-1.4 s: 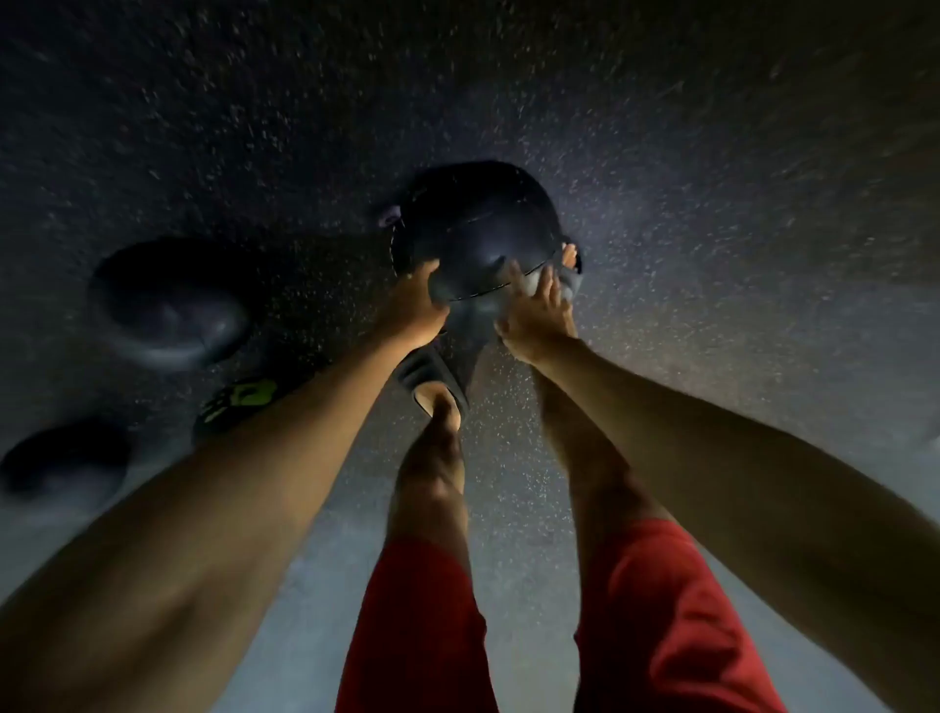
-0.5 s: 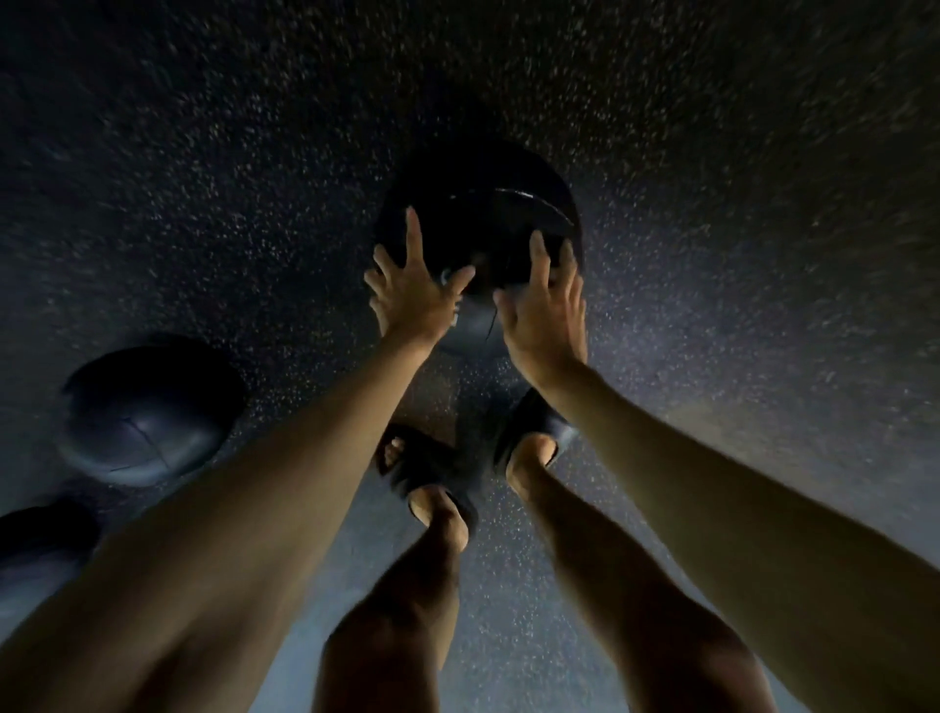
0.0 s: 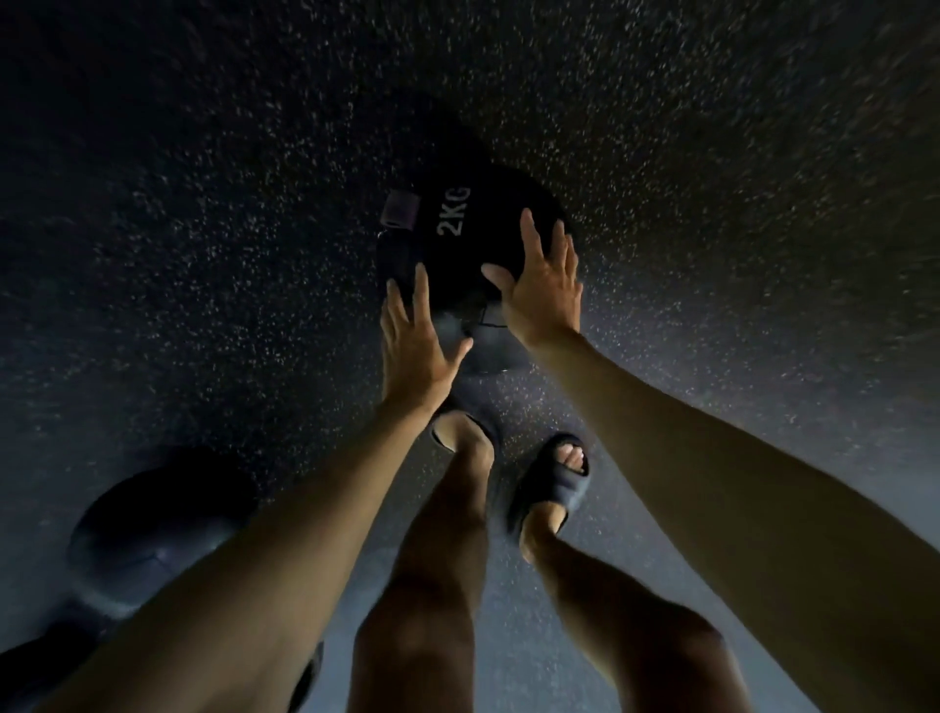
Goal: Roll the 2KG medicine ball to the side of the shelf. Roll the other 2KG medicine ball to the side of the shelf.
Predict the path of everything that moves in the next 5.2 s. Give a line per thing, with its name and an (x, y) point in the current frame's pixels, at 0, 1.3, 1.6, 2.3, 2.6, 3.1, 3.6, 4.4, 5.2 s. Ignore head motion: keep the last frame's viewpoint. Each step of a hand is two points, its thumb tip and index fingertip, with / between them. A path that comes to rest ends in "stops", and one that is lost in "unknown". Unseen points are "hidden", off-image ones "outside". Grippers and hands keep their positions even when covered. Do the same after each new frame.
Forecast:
black 2KG medicine ball with purple tag: (474, 265) outside outside outside outside outside outside stops
left hand: (474, 338)/(416, 269) outside outside outside outside outside outside unknown
right hand: (490, 263)/(532, 214) (559, 22)/outside outside outside outside outside outside unknown

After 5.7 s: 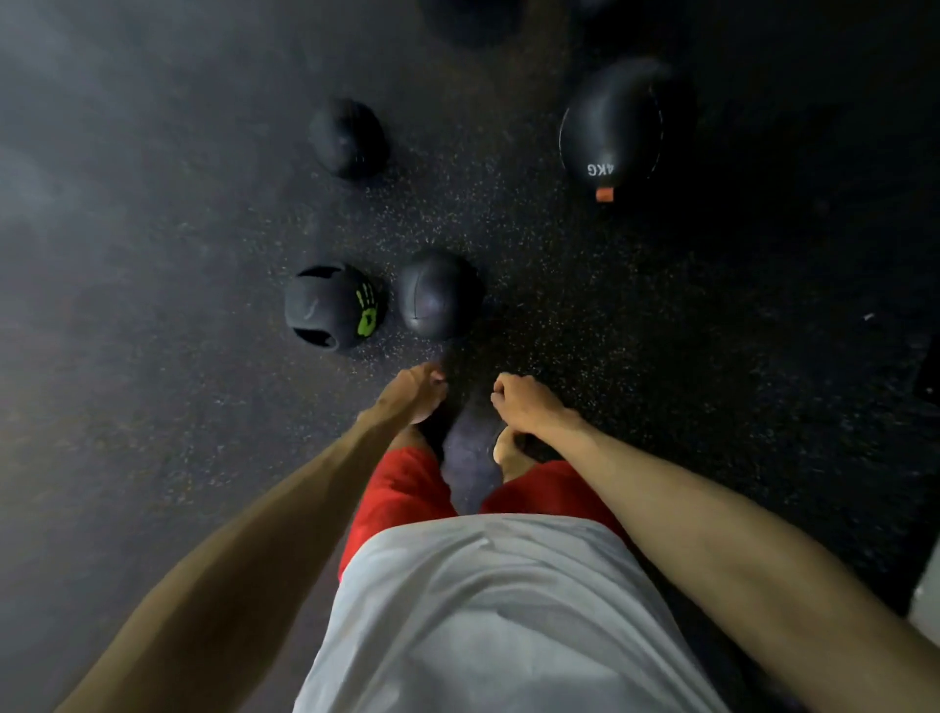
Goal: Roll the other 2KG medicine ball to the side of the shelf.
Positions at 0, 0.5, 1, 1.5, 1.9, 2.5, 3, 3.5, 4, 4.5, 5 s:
black 2KG medicine ball with red stitching: (436, 293) (436, 293) (437, 292) (461, 309) (510, 327) (554, 379) (607, 416) (647, 460) (683, 484) (720, 501) (758, 529)
left hand: (438, 382)/(437, 379) (395, 319)/(397, 317) (405, 289)/(401, 288) (444, 283)/(424, 259) (510, 315)/(517, 306) (569, 373)/(562, 339) (623, 408)/(631, 407) (641, 455)/(670, 441) (681, 468)/(706, 474) (729, 493)/(764, 500) (762, 525)/(797, 518)
right hand: (492, 390)/(495, 393) (439, 330)/(442, 337) (419, 292)/(459, 291) (472, 319)/(491, 330) (474, 338)/(513, 349) (578, 410)/(567, 423) (586, 410)/(613, 444) (663, 488)/(656, 504) (680, 487)/(700, 518) (711, 504)/(737, 531) (786, 549)/(787, 570)

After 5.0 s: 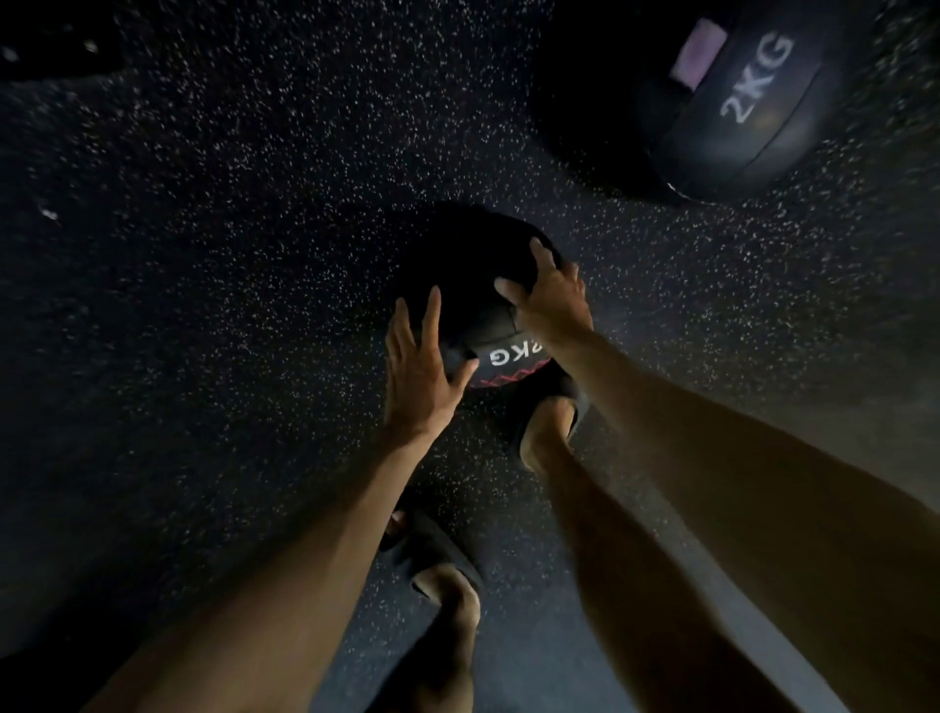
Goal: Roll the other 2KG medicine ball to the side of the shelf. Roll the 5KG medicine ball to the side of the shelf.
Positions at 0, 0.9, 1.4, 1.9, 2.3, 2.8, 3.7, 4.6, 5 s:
black 2KG medicine ball with red stitching: (492, 301) (495, 152) (497, 80) (490, 85) (490, 85) (490, 85) hidden hidden hidden
left hand: (482, 350)/(433, 287) (477, 148)/(421, 117) (484, 89)/(480, 37) (457, 106)/(453, 78) (342, 230)/(329, 210) unknown
right hand: (505, 275)/(541, 234) (514, 140)/(550, 87) (535, 98)/(569, 44) (531, 110)/(537, 73) (502, 93)/(523, 132) unknown

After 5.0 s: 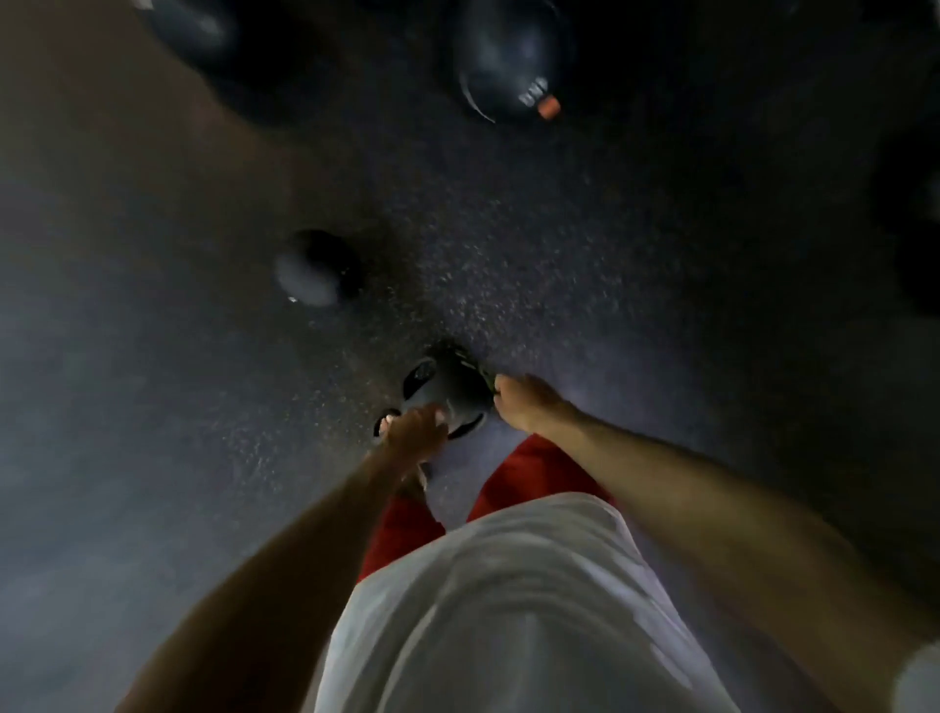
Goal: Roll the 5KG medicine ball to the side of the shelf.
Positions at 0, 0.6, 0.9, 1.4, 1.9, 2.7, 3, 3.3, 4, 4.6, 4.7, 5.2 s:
5KG medicine ball with green handprint: (446, 394) (446, 394) (452, 390) (481, 367) (533, 349) (600, 309) (618, 302) (641, 292) (703, 268) (752, 238) (760, 231) (800, 203)
right hand: (497, 398)/(499, 399) (445, 429)/(458, 424) (424, 422)/(457, 401) (495, 359)/(523, 353) (540, 368)/(572, 363) (589, 307)/(632, 319) (636, 291)/(671, 300) (686, 276)/(698, 287) (750, 248)/(758, 262) (773, 226)/(806, 231) (789, 214)/(816, 221) (831, 188)/(851, 194)

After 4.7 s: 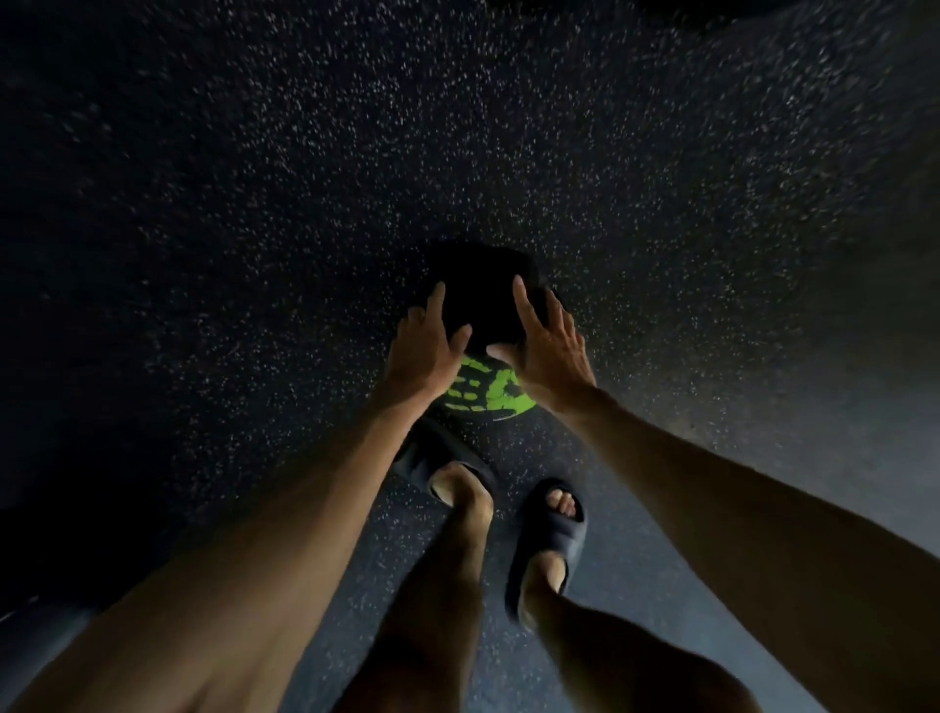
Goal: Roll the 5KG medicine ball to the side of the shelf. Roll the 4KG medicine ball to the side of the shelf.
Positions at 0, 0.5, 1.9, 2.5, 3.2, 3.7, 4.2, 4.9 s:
5KG medicine ball with green handprint: (488, 331) (470, 240) (424, 12) outside outside outside stops
left hand: (468, 325)/(437, 285) (452, 223)/(411, 182) outside outside outside outside unknown
right hand: (489, 341)/(524, 277) (476, 236)/(505, 181) outside outside outside outside unknown

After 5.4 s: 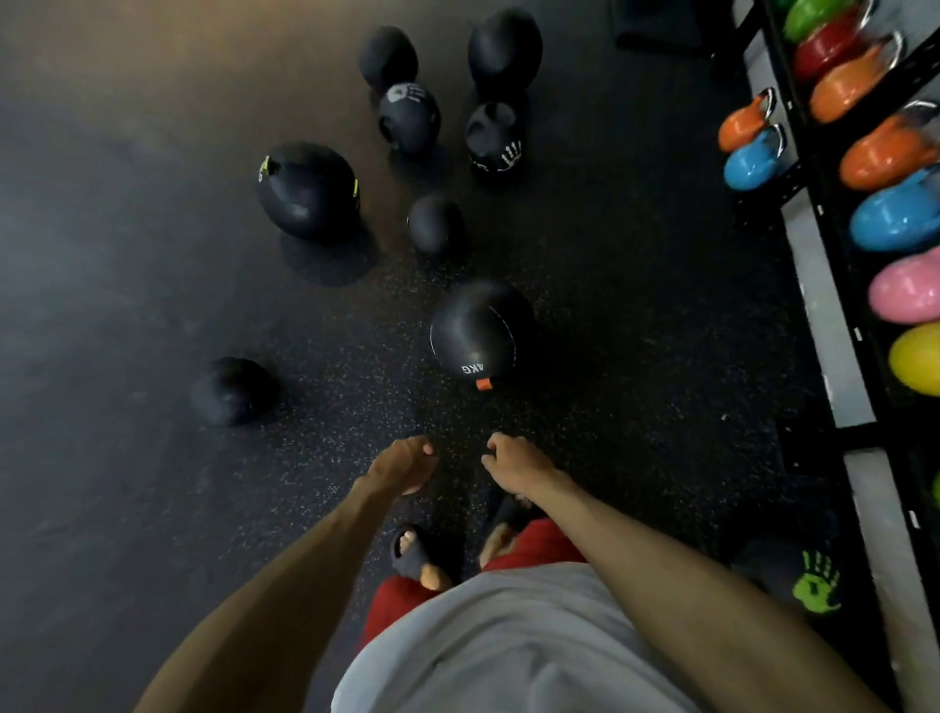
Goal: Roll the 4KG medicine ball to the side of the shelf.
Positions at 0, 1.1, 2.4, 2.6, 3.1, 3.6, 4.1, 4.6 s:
black 4KG medicine ball with orange tag: (482, 332) (482, 332) (516, 352) (536, 361) (576, 373) (603, 393) (631, 408) (670, 428)
left hand: (428, 455)/(430, 454) (452, 278)/(452, 281) (509, 328)/(532, 303) (551, 341)/(567, 318) (597, 354)/(609, 340) (622, 379)/(641, 360) (648, 384)/(672, 375) (708, 417)/(719, 402)
right hand: (485, 456)/(492, 451) (481, 308)/(483, 317) (529, 354)/(550, 382) (553, 374)/(560, 394) (584, 371)/(601, 399) (614, 398)/(621, 422) (650, 396)/(664, 432) (709, 435)/(713, 457)

